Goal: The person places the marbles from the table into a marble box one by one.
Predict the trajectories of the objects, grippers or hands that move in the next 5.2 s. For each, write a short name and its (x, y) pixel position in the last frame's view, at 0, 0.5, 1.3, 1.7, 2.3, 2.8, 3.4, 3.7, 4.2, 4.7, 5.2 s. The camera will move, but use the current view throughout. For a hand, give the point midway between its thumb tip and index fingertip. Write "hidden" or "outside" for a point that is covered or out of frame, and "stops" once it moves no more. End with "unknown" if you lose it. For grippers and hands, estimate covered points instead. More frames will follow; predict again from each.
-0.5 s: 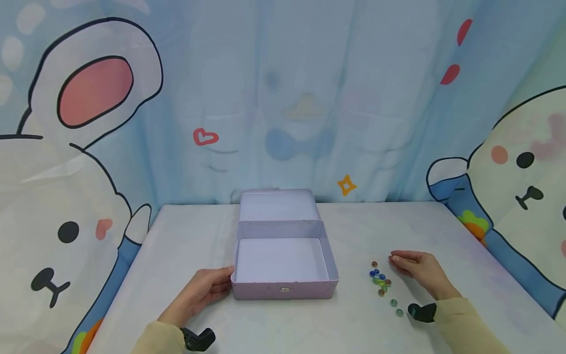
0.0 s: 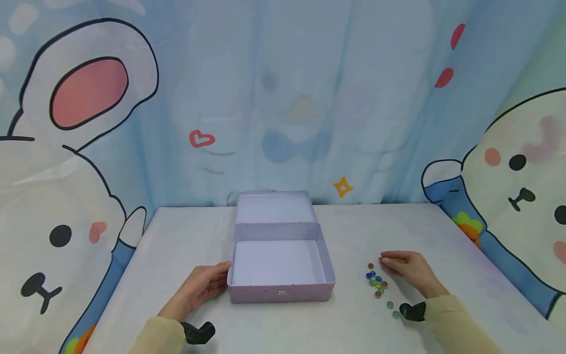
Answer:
brown glass marble: (371, 265) (371, 265) (387, 244) (344, 227) (285, 257) (280, 261) (263, 246) stops
right hand: (395, 255) (384, 260) (404, 239) (359, 225) (304, 252) (299, 256) (342, 226) (406, 234) (398, 268) (396, 278) (401, 272)

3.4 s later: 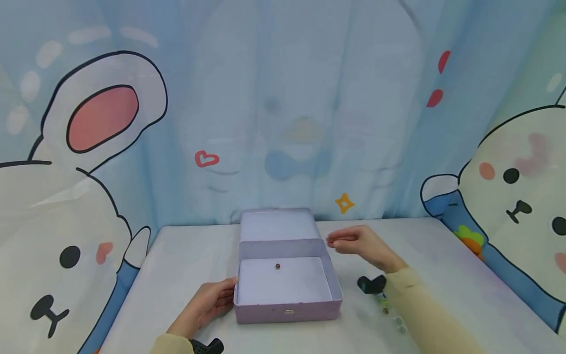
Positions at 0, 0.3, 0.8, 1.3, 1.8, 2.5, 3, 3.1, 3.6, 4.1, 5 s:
brown glass marble: (391, 299) (391, 299) (391, 299) (391, 300) (393, 294) (379, 257) (305, 250) (299, 256) (289, 272) (288, 273) (274, 259)
right hand: (346, 240) (408, 247) (402, 281) (402, 292) (405, 286) (390, 250) (322, 245) (315, 251) (304, 268) (303, 269) (406, 247)

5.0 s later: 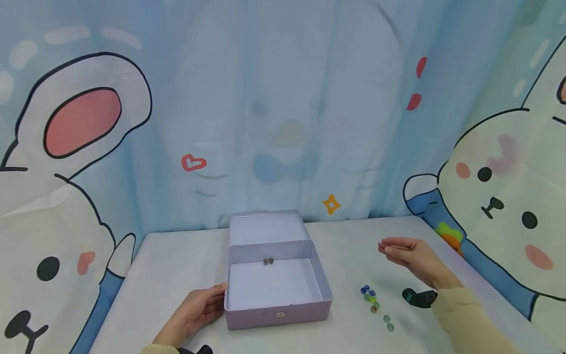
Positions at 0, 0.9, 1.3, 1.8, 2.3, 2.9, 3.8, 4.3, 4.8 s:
blue glass marble: (367, 287) (366, 287) (366, 286) (379, 256) (316, 238) (281, 272) (274, 266) stops
right hand: (391, 244) (377, 280) (378, 280) (392, 249) (330, 233) (294, 267) (320, 245) (386, 255) (386, 280)

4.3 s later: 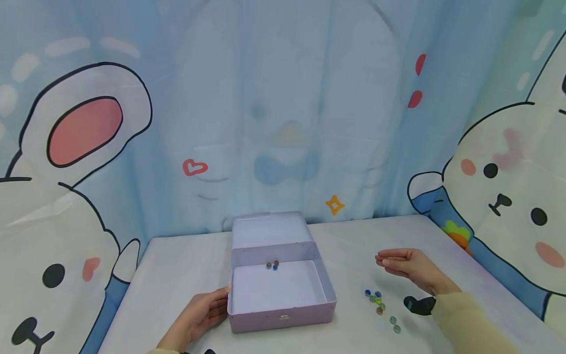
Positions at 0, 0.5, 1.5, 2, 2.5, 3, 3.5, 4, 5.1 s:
blue glass marble: (378, 294) (378, 294) (381, 263) (324, 254) (284, 278) (279, 281) (261, 269) stops
right hand: (390, 256) (391, 281) (393, 256) (337, 245) (295, 271) (292, 273) (291, 261) (366, 246) (377, 285)

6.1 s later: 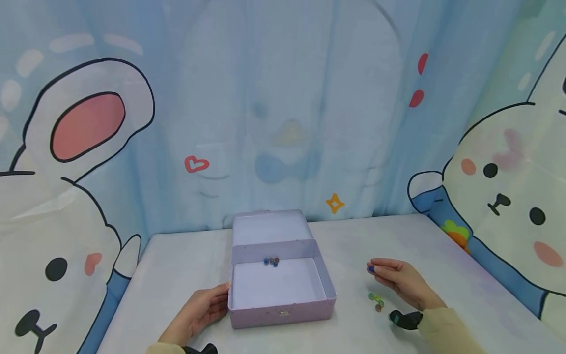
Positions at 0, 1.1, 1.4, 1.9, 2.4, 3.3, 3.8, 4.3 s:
blue glass marble: (371, 268) (288, 269) (291, 270) (293, 269) (306, 264) stops
right hand: (380, 260) (303, 264) (305, 266) (308, 262) (314, 243) (389, 272) (389, 290) (390, 286)

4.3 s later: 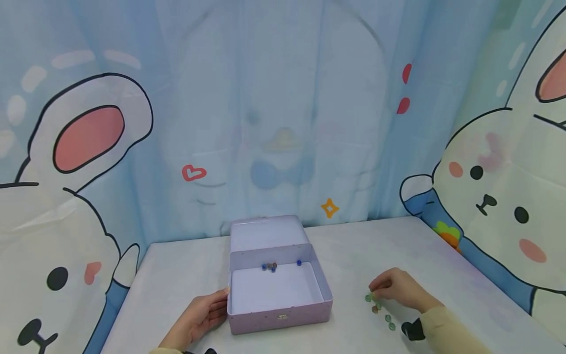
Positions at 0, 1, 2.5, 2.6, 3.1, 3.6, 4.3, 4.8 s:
yellow-green glass marble: (373, 296) (294, 248) (293, 267) stops
green glass marble: (368, 298) (368, 298) (368, 298) (368, 298) (368, 298) (368, 298) (366, 297) (374, 281)
right hand: (385, 287) (310, 245) (309, 252) (312, 246) (381, 243) (391, 277) (377, 293) (386, 276)

